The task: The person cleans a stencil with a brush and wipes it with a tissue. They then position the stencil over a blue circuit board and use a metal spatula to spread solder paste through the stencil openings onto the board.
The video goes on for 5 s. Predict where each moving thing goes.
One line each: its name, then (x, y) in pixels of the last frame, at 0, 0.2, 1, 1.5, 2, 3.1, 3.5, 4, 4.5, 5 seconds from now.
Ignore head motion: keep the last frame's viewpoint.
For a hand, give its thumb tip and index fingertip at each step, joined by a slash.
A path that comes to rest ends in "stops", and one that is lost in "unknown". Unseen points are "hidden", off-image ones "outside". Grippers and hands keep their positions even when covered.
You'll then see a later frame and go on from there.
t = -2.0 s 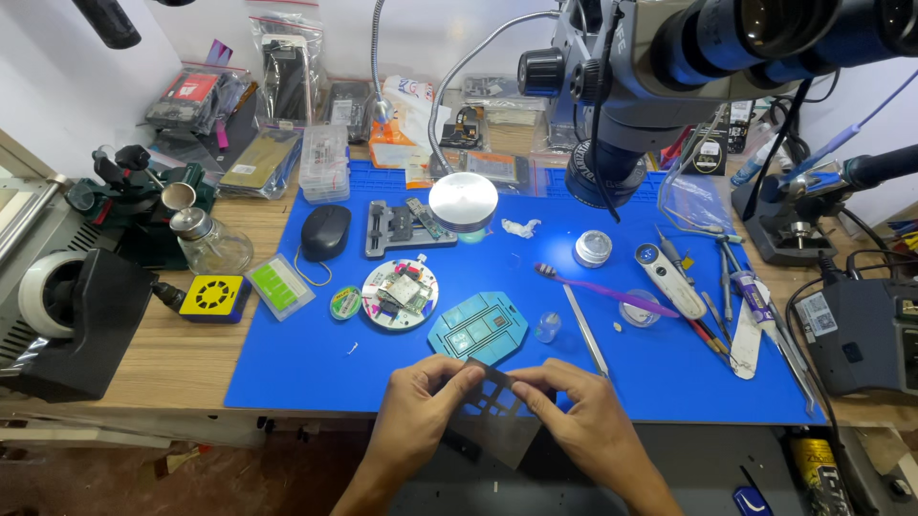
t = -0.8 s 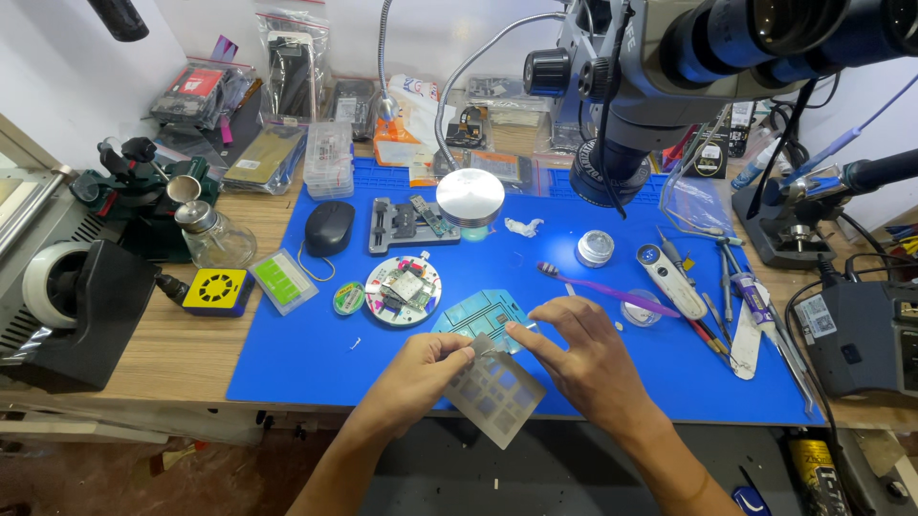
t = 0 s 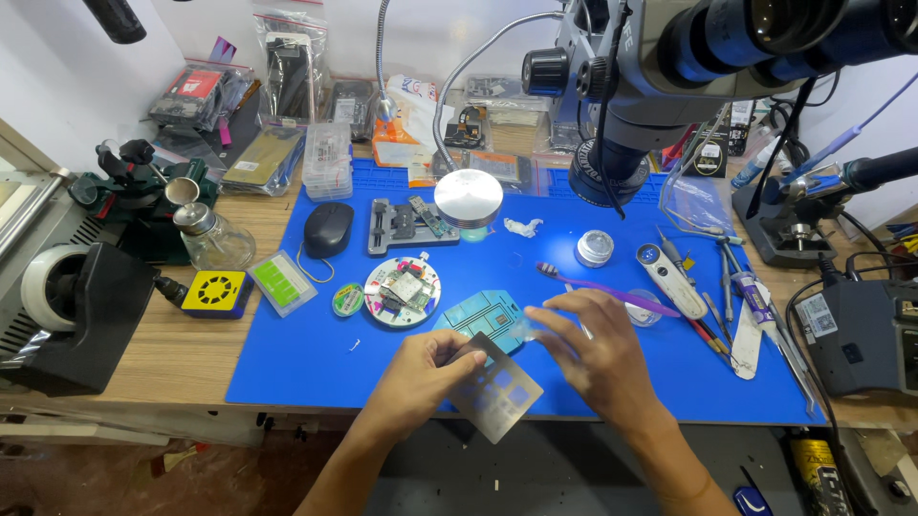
metal stencil: (491, 387) (491, 379) (498, 365) (496, 368) (482, 367) (483, 406) (484, 400) (463, 401) (477, 420) (474, 420)
small clear dropper bottle: (526, 330) (569, 313) (556, 321) stops
purple toothbrush: (610, 291) (610, 291) (610, 291) (610, 291) (603, 287) (537, 382) (548, 394) (527, 422) (523, 411) (530, 411)
left hand: (482, 355)/(484, 365) (481, 347)/(471, 361) (477, 331)/(489, 336) (466, 328)/(481, 315) (462, 340)/(471, 333) (451, 378)/(481, 356) (446, 377)/(467, 344) (444, 386)/(456, 323) (478, 426)/(481, 336) (487, 417)/(465, 334)
right hand: (537, 332)/(531, 311) (557, 328)/(560, 301) (532, 364)/(550, 392) (530, 367)/(547, 394) (617, 299)/(622, 282) (546, 395)/(545, 389) (522, 416)/(526, 409) (515, 448)/(512, 415) (528, 421)/(544, 433) (535, 429)/(551, 434)

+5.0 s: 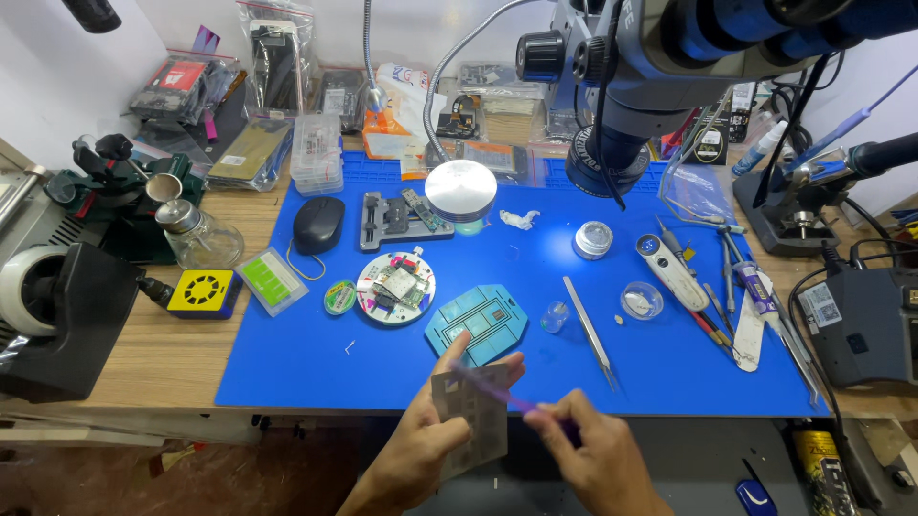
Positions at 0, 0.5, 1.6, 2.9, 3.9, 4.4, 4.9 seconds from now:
metal stencil: (470, 419) (434, 384) (521, 395) (528, 378) (529, 372) (531, 376) (499, 384)
purple toothbrush: (528, 409) (646, 330) (653, 339) stops
crumpled white tissue: (519, 219) (519, 219) (528, 215) (459, 365) (489, 503) stops
left hand: (484, 417)/(460, 331) (442, 366)/(415, 302) (524, 238)/(528, 220) (449, 388)/(449, 387) (445, 404)/(455, 368) (404, 370)/(415, 430) (471, 377)/(477, 369)
right hand: (533, 425)/(549, 430) (646, 347)/(669, 325) (591, 366)/(583, 354) (526, 422)/(554, 342) (521, 416)/(556, 336) (515, 422)/(567, 343) (554, 348)/(583, 291)

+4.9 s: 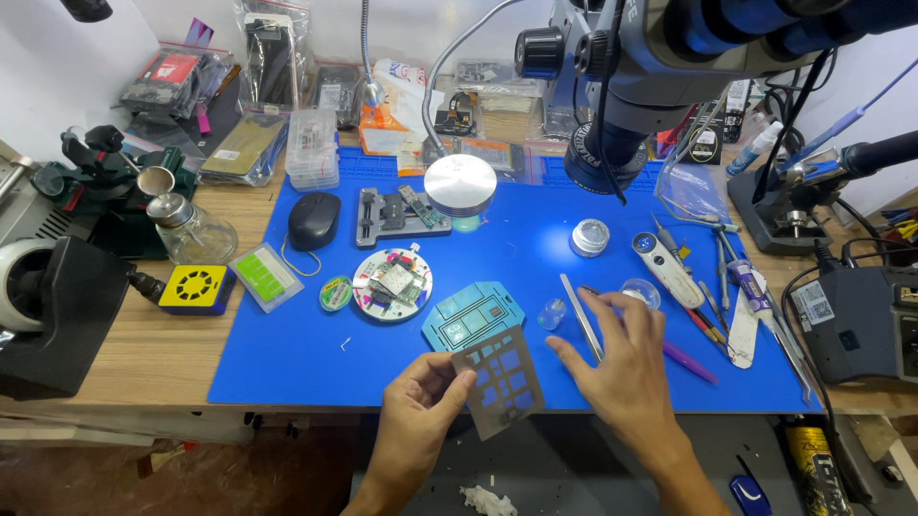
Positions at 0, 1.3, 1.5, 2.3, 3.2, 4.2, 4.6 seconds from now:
metal stencil: (498, 381) (505, 400) (507, 400) (495, 404) (527, 368) (520, 394) (522, 385)
small clear dropper bottle: (551, 312) (527, 346) (526, 344) (562, 313) (538, 265) stops
left hand: (470, 374)/(475, 367) (480, 370)/(503, 362) (483, 372)/(504, 363) (474, 368)/(482, 367) (482, 361)/(501, 355) (489, 375)/(498, 360) (486, 374)/(494, 362)
right hand: (553, 346)/(581, 289) (540, 354)/(516, 340) (536, 349)/(513, 336) (561, 333)/(570, 301) (541, 360)/(547, 375) (532, 382)/(538, 398) (536, 370)/(536, 382)

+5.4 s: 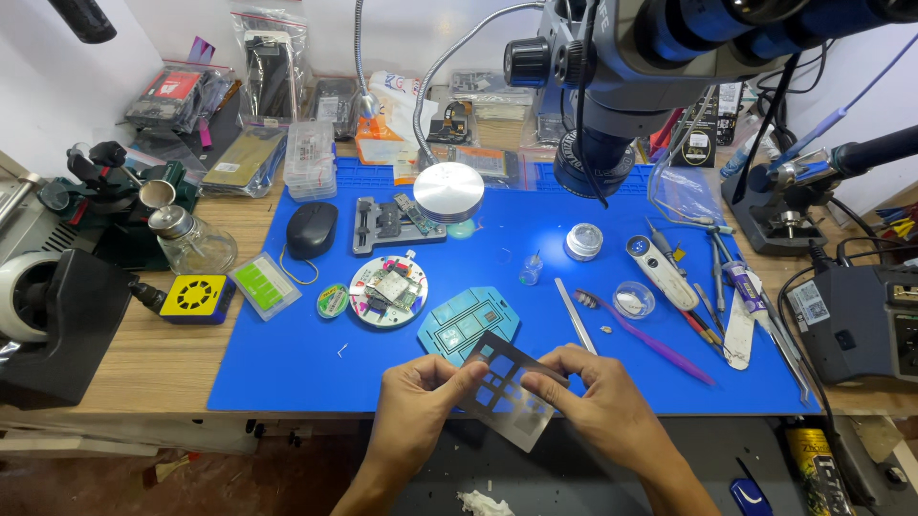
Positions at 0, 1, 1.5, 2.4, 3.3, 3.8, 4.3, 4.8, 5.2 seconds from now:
metal stencil: (511, 390) (530, 361) (505, 380) (512, 370) (518, 368) (552, 345) (534, 331) (553, 343) (546, 327)
crumpled white tissue: (485, 505) (480, 444) (467, 437) stops
left hand: (482, 364)/(472, 390) (478, 444)/(471, 444) (489, 405)/(493, 351) (409, 342)/(454, 389) (372, 342)/(379, 348) (394, 354)/(401, 351) (489, 356)/(471, 308) (499, 361)/(460, 299) (500, 363)/(447, 297)
right hand: (525, 376)/(529, 392) (555, 354)/(550, 365) (531, 373)/(531, 386) (539, 366)/(534, 377) (545, 362)/(538, 369) (589, 338)/(578, 318) (566, 324)/(557, 309) (590, 327)/(575, 317) (572, 329)/(571, 310)

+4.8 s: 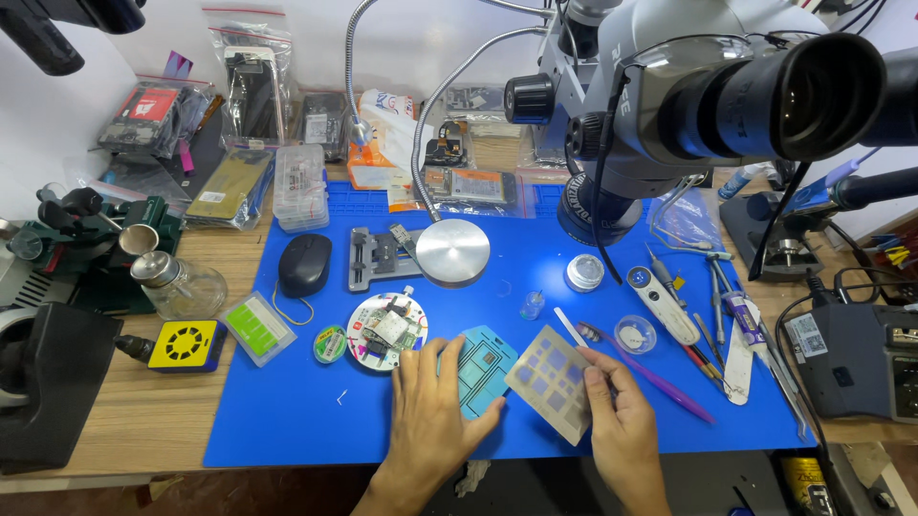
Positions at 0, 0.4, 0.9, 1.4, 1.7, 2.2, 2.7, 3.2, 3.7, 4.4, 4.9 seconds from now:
metal stencil: (555, 384) (548, 369) (553, 369) (498, 321) (494, 323) (489, 328) (490, 330) (487, 333) (485, 339) (491, 330) (534, 340)
teal octagonal chip positioning plate: (475, 373) (471, 374) (463, 384) (444, 365) (447, 368) (450, 374) (450, 375) (455, 384) stops
left hand: (501, 401)/(460, 339) (502, 403)/(447, 337) (445, 366)/(450, 343) (420, 350)/(416, 327) (424, 351)/(431, 315) (429, 355)/(441, 319) (445, 356)/(448, 328) (446, 359)/(451, 339) (445, 357)/(447, 342) (430, 357)/(444, 341) (440, 359)/(440, 338)
right hand: (593, 371)/(577, 355) (575, 373)/(574, 349) (566, 379)/(586, 331) (517, 320)/(522, 302) (511, 324)/(514, 318) (505, 327)/(510, 318) (501, 331)/(509, 321) (499, 334)/(507, 316) (500, 340)/(507, 322) (506, 332)/(511, 315) (549, 349)/(583, 297)

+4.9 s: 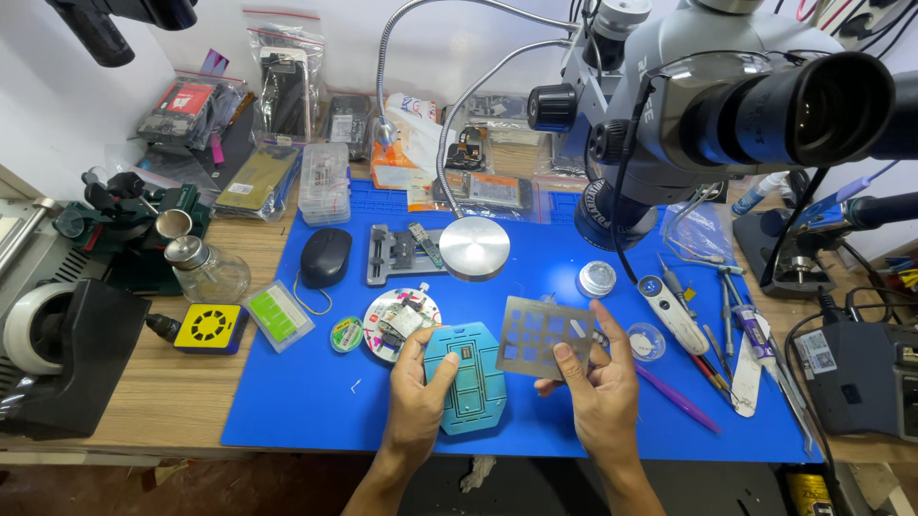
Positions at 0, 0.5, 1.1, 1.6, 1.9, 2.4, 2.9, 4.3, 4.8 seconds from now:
metal stencil: (546, 340) (533, 352) (555, 352) (534, 385) (519, 395) (535, 383) (493, 398) (514, 416) (504, 406)
small clear dropper bottle: (548, 297) (548, 297) (548, 297) (548, 297) (548, 297) (548, 297) (548, 297) (567, 382) (562, 354)
teal octagonal chip positioning plate: (465, 377) (465, 378) (480, 375) stops
left hand: (454, 353)/(455, 333) (455, 348)/(456, 333) (490, 344)/(468, 311) (537, 379)/(529, 377) (490, 363)/(497, 365) (420, 381)/(420, 416) (468, 403)/(466, 391) (496, 393)/(496, 373) (486, 386)/(481, 371)
right hand: (561, 348)/(596, 301) (557, 351)/(577, 306) (581, 349)/(595, 308) (559, 378)/(569, 331) (544, 393)/(551, 343) (561, 381)/(570, 355) (560, 384)/(545, 379) (583, 382)/(574, 368) (571, 366)/(590, 324)

